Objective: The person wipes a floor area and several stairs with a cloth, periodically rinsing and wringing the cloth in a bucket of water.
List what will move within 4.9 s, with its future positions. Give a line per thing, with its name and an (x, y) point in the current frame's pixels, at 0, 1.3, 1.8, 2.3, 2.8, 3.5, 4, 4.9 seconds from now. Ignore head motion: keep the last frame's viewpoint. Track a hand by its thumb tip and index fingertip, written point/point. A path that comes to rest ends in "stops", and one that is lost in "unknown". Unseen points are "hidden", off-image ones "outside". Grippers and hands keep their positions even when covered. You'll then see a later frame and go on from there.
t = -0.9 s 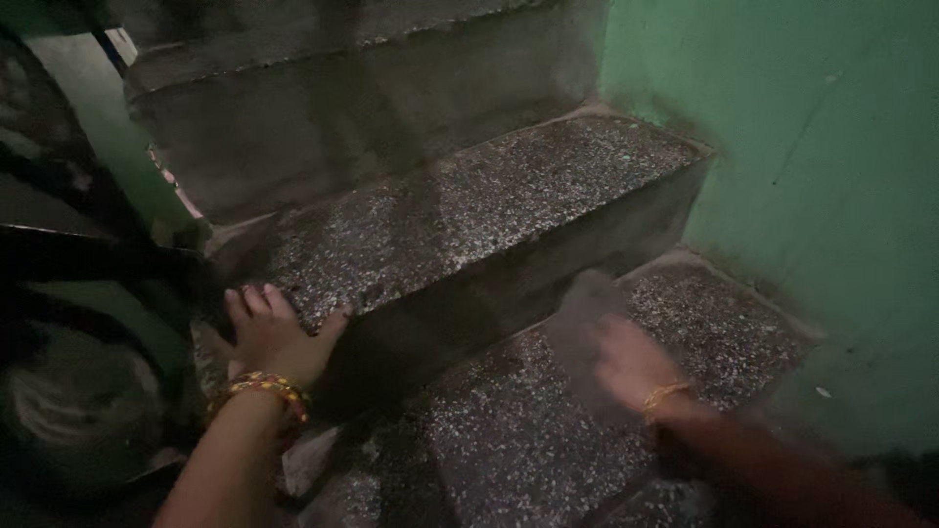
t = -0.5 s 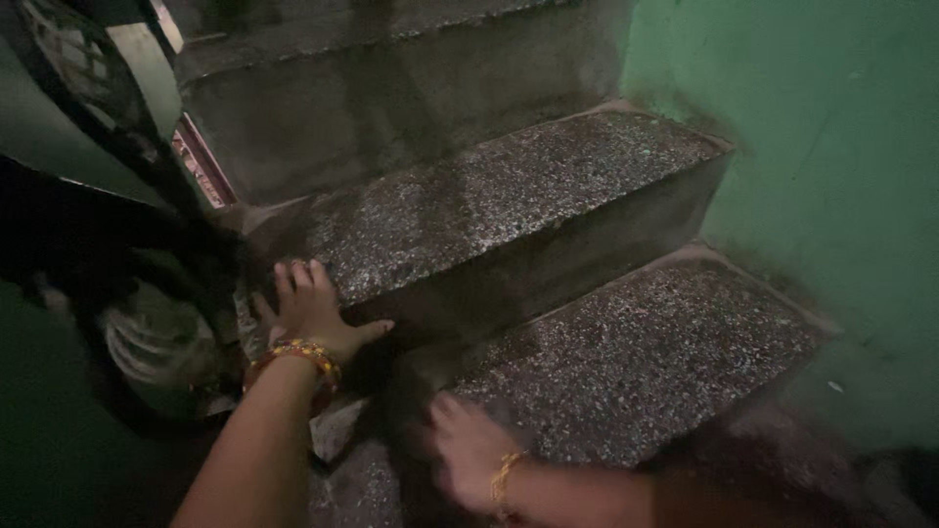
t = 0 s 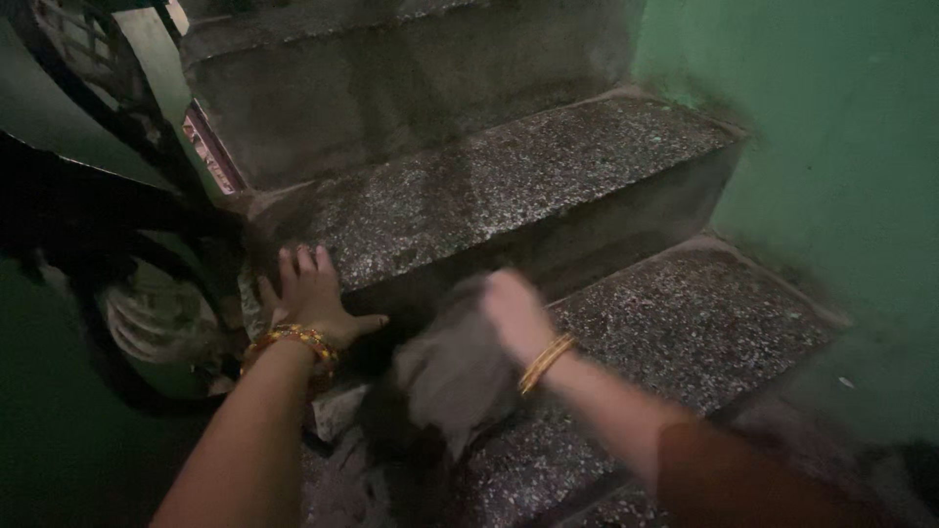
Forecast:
grey cleaning cloth: (448, 374) (509, 410) (716, 304) (506, 406) (497, 416) (688, 325) (579, 385) (421, 510)
left hand: (389, 326)/(316, 246) (383, 320)/(312, 247) (387, 305)/(312, 261) (386, 307)/(313, 262) (379, 314)/(310, 265) (410, 298)/(380, 250) (423, 306)/(388, 252) (428, 328)/(392, 252)
right hand: (486, 302)/(479, 293) (522, 395)/(503, 358) (711, 304)/(737, 279) (495, 450)/(479, 393) (506, 413)/(488, 378) (688, 338)/(718, 307) (565, 407)/(583, 358) outside/(397, 501)

